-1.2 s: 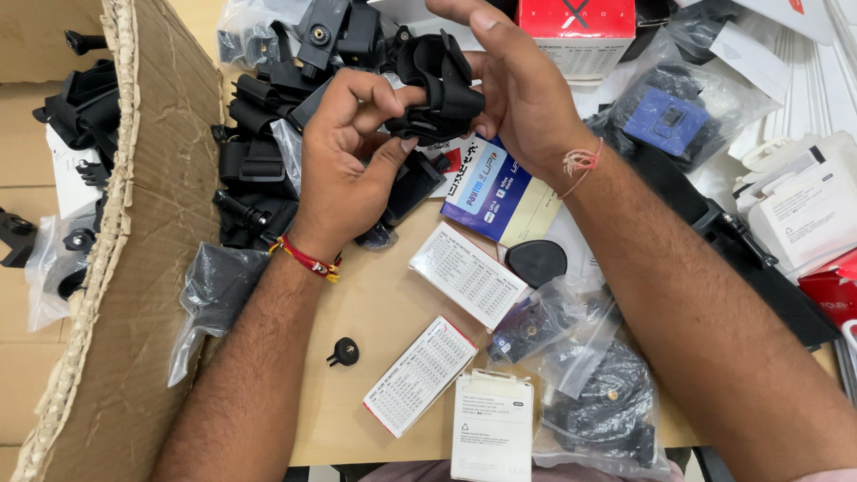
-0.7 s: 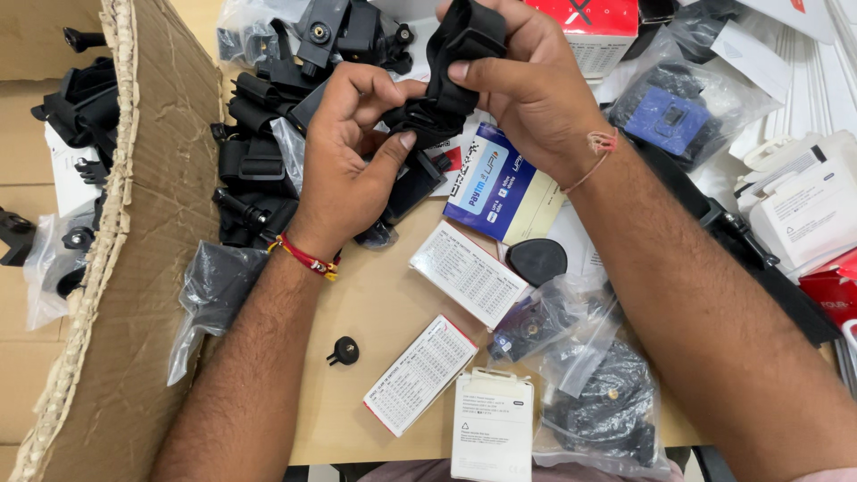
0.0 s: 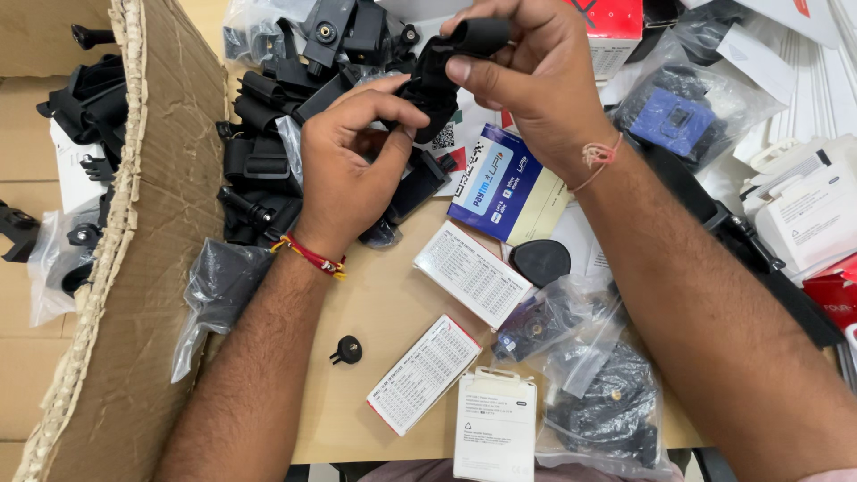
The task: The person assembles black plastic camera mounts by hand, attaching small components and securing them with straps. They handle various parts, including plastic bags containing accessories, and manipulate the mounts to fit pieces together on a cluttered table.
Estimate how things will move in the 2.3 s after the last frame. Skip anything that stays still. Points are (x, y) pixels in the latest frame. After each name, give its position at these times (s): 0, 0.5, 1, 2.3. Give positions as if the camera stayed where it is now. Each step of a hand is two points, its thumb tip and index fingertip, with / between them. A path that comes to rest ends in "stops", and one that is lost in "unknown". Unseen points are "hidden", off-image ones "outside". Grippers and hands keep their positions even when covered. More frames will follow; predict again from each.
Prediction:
black camera mount with strap: (445, 74) (403, 96) (385, 82) (417, 85)
left hand: (408, 125)/(415, 115) (381, 103)/(337, 84) (345, 87)/(310, 79) (409, 107)/(387, 61)
right hand: (455, 73)/(466, 37) (419, 128)/(424, 125) (405, 139)/(377, 111) (421, 112)/(411, 61)

